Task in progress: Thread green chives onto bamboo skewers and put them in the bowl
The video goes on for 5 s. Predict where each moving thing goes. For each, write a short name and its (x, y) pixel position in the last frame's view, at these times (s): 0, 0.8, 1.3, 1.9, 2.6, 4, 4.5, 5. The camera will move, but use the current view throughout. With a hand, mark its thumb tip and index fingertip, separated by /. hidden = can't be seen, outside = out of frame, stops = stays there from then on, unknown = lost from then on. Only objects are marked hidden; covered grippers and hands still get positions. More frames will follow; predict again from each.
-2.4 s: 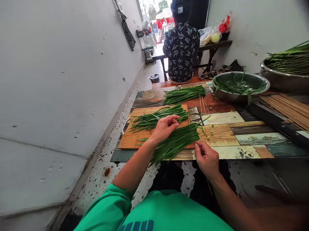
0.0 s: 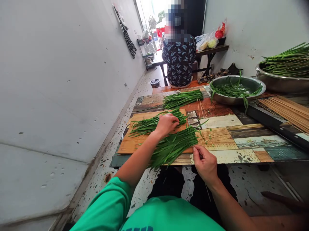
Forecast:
bamboo skewer of green chives: (176, 145) (176, 144) (175, 144) (177, 145) (156, 146) (154, 110) (150, 62) (188, 73)
single green chive: (169, 120) (169, 121) (173, 129) (175, 132) hidden hidden hidden hidden
left hand: (178, 123)/(178, 121) (179, 120)/(179, 121) (183, 125)/(183, 125) (184, 128)/(188, 128) (167, 122)/(173, 121) (146, 137)/(152, 137) (152, 143)/(155, 142) (149, 142)/(152, 142)
right hand: (194, 149)/(192, 148) (193, 148)/(191, 148) (194, 148)/(192, 147) (195, 148)/(192, 147) (183, 145)/(185, 140) unknown

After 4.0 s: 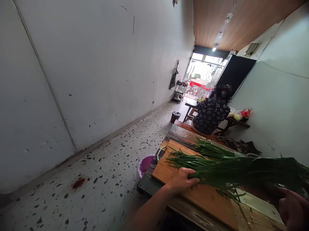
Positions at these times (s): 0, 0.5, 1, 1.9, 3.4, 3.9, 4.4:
bamboo skewer of green chives: (246, 172) (266, 143) (290, 166) (220, 151) stops
left hand: (200, 181)/(201, 183) (196, 188)/(197, 188) (197, 187)/(194, 186) (198, 189)/(195, 190) (196, 187)/(192, 186) (196, 187)/(194, 187) (213, 198)/(210, 189)

